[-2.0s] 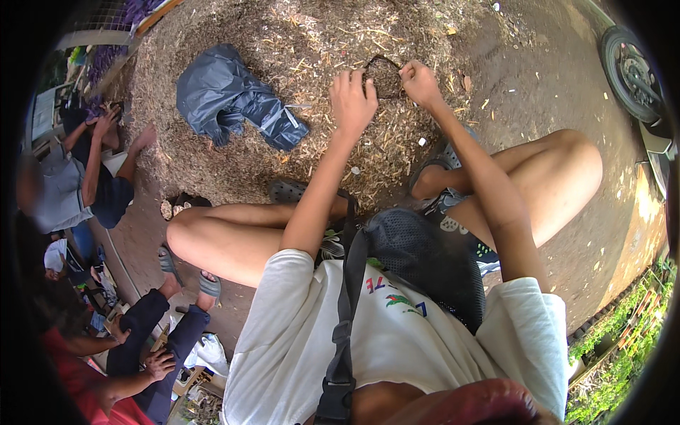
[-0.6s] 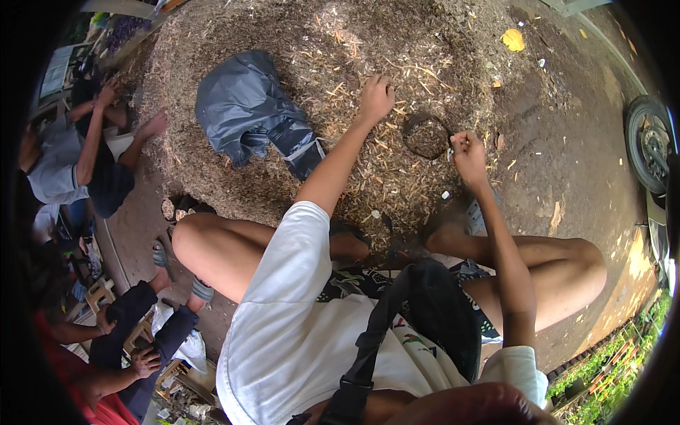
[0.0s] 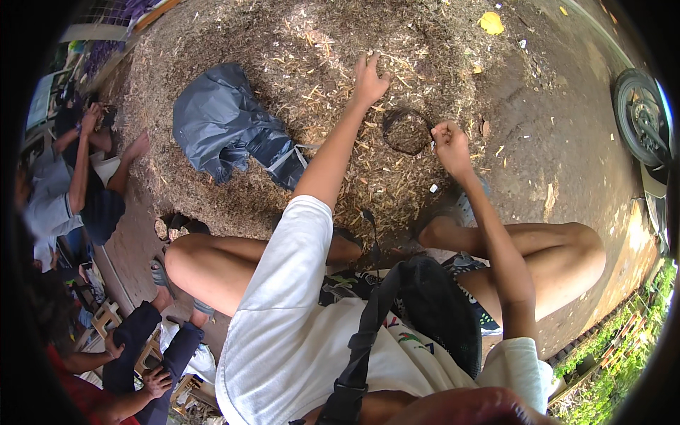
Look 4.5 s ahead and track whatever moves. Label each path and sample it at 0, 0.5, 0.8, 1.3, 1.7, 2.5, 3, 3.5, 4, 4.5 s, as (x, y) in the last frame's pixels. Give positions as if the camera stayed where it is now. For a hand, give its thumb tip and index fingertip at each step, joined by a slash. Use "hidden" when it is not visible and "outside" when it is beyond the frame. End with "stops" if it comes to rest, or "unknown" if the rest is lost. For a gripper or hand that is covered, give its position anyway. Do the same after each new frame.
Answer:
black plastic planting bag: (407, 132) (405, 130) (405, 128) (403, 126) (401, 124) (402, 125) (402, 127) (401, 123) (395, 119) (404, 119)
thin pale curved twig: (429, 80) (429, 80) (429, 80) (393, 71) (337, 60) hidden hidden hidden hidden hidden
left hand: (387, 74)/(380, 58) (405, 82)/(392, 62) (403, 84)/(394, 67) (384, 76)/(372, 65) (365, 76)/(349, 74) (435, 47)/(425, 31) (378, 108)/(376, 92) (371, 108)/(360, 96) (349, 86)/(351, 88) (407, 114)/(411, 98)
right hand: (433, 131)/(434, 133) (431, 131)/(433, 133) (430, 128)/(433, 130) (425, 124)/(427, 113) (425, 120)/(417, 119) (424, 123)/(419, 118) (425, 123)/(419, 118) (415, 126)/(413, 112) (410, 121)/(413, 101) (413, 123)/(413, 100)

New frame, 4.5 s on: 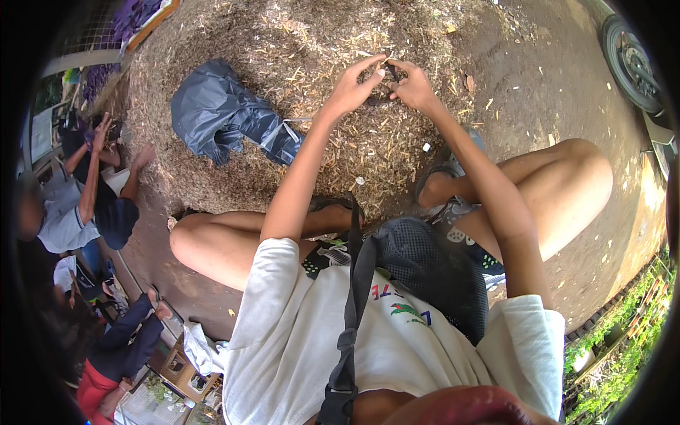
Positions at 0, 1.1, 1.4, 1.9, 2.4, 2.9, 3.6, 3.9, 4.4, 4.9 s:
left hand: (381, 75)/(383, 61) (384, 46)/(374, 32) (372, 45)/(366, 35) (356, 52)/(352, 47) (386, 88)/(386, 68) (390, 103)/(385, 83) (341, 88)/(329, 78) (374, 81)/(366, 67) (380, 95)/(369, 77) (344, 62)/(345, 69)
right hand: (391, 85)/(389, 64) (398, 102)/(392, 96) (396, 100)/(390, 95) (400, 98)/(393, 94) (399, 87)/(395, 76) (400, 87)/(395, 74) (404, 85)/(401, 73) (402, 84)/(399, 71) (399, 86)/(407, 87) (398, 65)/(403, 75)

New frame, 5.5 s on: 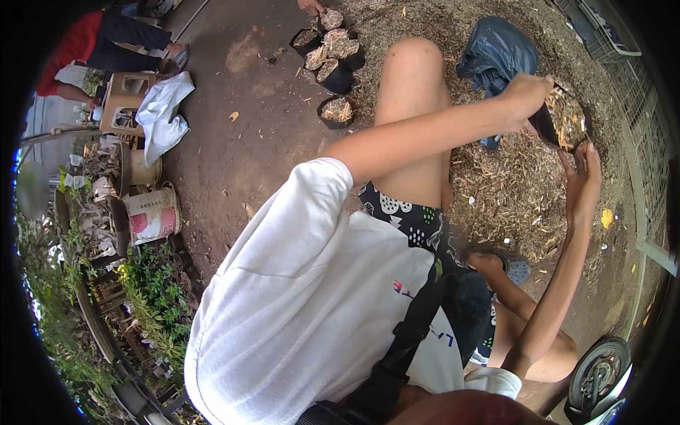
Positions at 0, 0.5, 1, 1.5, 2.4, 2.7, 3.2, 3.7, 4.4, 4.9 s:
black plastic planting bag: (560, 117) (294, 8) (297, 83) (296, 82) (312, 34) stops
left hand: (550, 76)/(554, 97) (256, 3)/outside (275, 83)/(285, 82) (291, 83)/(273, 92) (499, 103)/(501, 94) (500, 98)/(500, 91) (498, 102)/(499, 99) (500, 111)/(502, 109) (502, 110)/(501, 103) (485, 109)/(500, 105)
right hand: (590, 144)/(577, 141) (643, 170)/(632, 154) unknown

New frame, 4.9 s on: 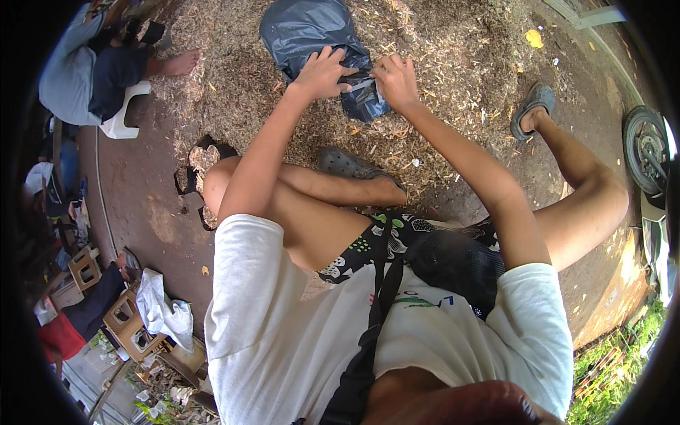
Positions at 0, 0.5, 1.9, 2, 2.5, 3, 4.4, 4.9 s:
black plastic planting bag: (365, 83) (383, 88) (392, 30) (402, 26) (465, 75) (467, 80) (455, 104) (483, 96)
left hand: (347, 89)/(355, 70) (350, 97)/(361, 77) (357, 16)/(366, 23) (366, 18)/(369, 26) (474, 58)/(470, 66) (445, 81)/(430, 87) (439, 135)/(457, 111) (468, 89)/(473, 86)
right hand: (376, 76)/(374, 74) (396, 76)/(393, 74) (411, 37)/(409, 39) (428, 28)/(429, 30) (462, 76)/(473, 83) (487, 65)/(489, 73) (476, 109)/(478, 95) (503, 116)/(497, 109)

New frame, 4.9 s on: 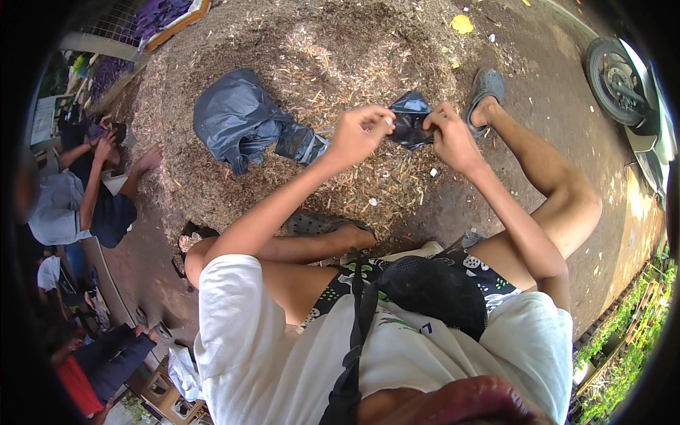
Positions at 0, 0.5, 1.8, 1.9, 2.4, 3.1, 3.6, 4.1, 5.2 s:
black plastic planting bag: (410, 119) (445, 109) (445, 105) (443, 105) (435, 104) (377, 96) (375, 94) (378, 107) (396, 109)
left hand: (389, 122)/(394, 115) (368, 75)/(355, 54) (387, 94)/(381, 78) (388, 84)/(374, 65) (377, 94)/(371, 79) (338, 78)/(335, 81) (360, 89)/(360, 90) (377, 107)/(378, 96) (375, 98)/(368, 108)
right hand: (438, 132)/(428, 126) (465, 128)/(457, 116) (459, 121)/(455, 114) (457, 121)/(453, 114) (453, 119)/(448, 112) (396, 109)/(387, 89) (379, 119)/(366, 91) (383, 126)/(380, 91) (422, 101)/(422, 98)

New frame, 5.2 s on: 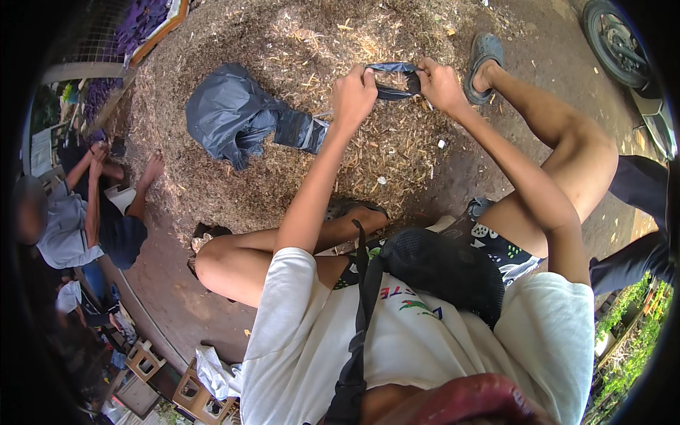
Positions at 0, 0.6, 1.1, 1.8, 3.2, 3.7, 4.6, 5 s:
black plastic planting bag: (394, 81) (403, 89) (405, 91) (416, 86) (388, 95) (380, 92) (385, 102) (387, 95)
left hand: (371, 72)/(365, 83) (373, 90)/(369, 87) (383, 73)/(383, 74) (378, 74)/(375, 63) (348, 77)/(336, 85) (371, 71)/(374, 73) (375, 91)/(370, 98) (371, 93)/(368, 100)
right hand: (421, 70)/(421, 67) (433, 73)/(436, 75) (429, 86)/(428, 83) (438, 79)/(439, 77) (404, 104)/(401, 85) (388, 106)/(377, 70) (384, 101)/(391, 79) (389, 95)/(400, 67)

